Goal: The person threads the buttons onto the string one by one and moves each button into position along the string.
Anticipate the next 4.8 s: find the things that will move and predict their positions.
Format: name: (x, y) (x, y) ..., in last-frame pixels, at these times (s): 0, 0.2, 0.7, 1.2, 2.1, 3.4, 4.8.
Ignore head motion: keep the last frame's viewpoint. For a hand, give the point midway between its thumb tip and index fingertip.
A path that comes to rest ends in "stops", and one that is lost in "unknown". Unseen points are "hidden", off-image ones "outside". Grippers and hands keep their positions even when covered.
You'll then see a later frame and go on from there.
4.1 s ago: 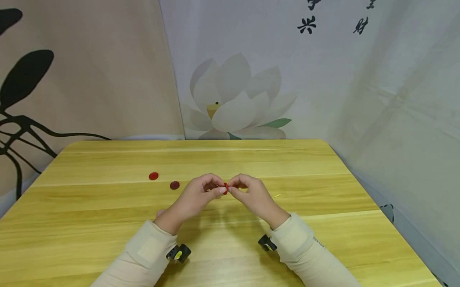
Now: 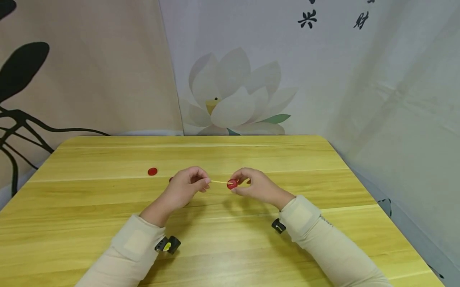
red button: (232, 184) (234, 183) (239, 183) (243, 184) (249, 189) (248, 194) hidden
yellow string: (224, 183) (225, 183) (229, 182) (231, 183) (235, 187) (234, 192) (220, 188)
right hand: (226, 185) (228, 185) (234, 186) (238, 187) (243, 192) (243, 189) (220, 182)

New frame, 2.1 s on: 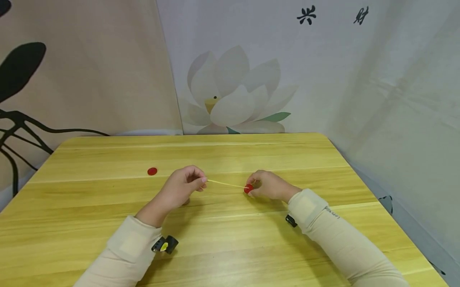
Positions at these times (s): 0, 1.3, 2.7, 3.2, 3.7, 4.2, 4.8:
yellow string: (234, 186) (234, 191) (219, 188) (230, 187) (267, 192) stops
left hand: (201, 180) (202, 182) (204, 183) (208, 185) (209, 187) (201, 184) (182, 178)
right hand: (244, 191) (243, 188) (219, 181) (210, 188) (210, 189) (212, 189) (215, 190)

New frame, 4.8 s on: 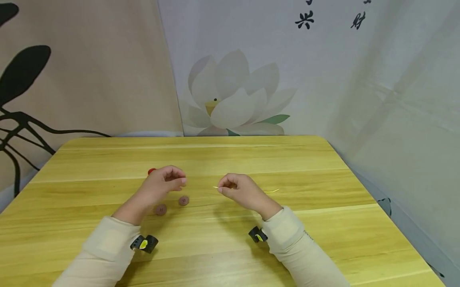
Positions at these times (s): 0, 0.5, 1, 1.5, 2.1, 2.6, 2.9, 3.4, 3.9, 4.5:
pale pink button: (160, 210) (160, 210) (160, 210) (160, 210) (162, 209) (162, 210) (162, 210) (162, 210) (170, 199) (182, 192)
yellow string: (268, 191) (234, 201) (235, 201) (236, 201) stops
left hand: (182, 178) (167, 179) (160, 187) (160, 197) (161, 207) (161, 212) (161, 213) (161, 212) (170, 202) (182, 196)
right hand: (214, 190) (218, 189) (221, 188) (223, 188) stops

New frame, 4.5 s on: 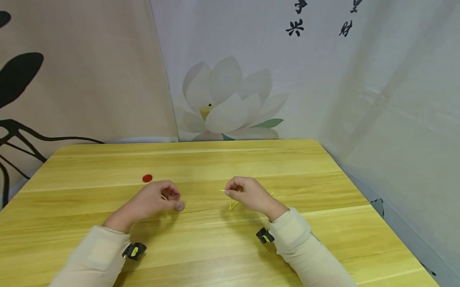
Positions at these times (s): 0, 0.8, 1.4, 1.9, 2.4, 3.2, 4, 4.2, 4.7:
pale pink button: (177, 197) (192, 185) (203, 183) (209, 182) (213, 183) (217, 185) stops
yellow string: (234, 205) (234, 205) (234, 205) (233, 203) (236, 190) stops
left hand: (177, 201) (189, 186) (200, 184) (205, 184) (210, 184) (213, 186) unknown

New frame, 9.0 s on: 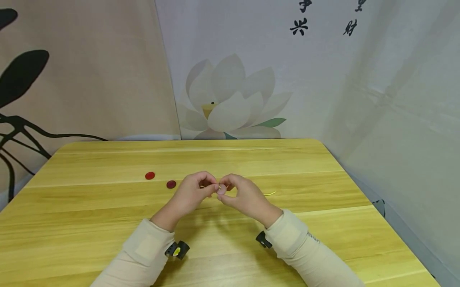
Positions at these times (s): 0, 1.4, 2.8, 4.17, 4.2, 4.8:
pale pink button: (221, 190) (234, 188) (239, 194) stops
left hand: (214, 186) (208, 184) (206, 184) stops
right hand: (214, 192) (227, 190) (233, 195) stops

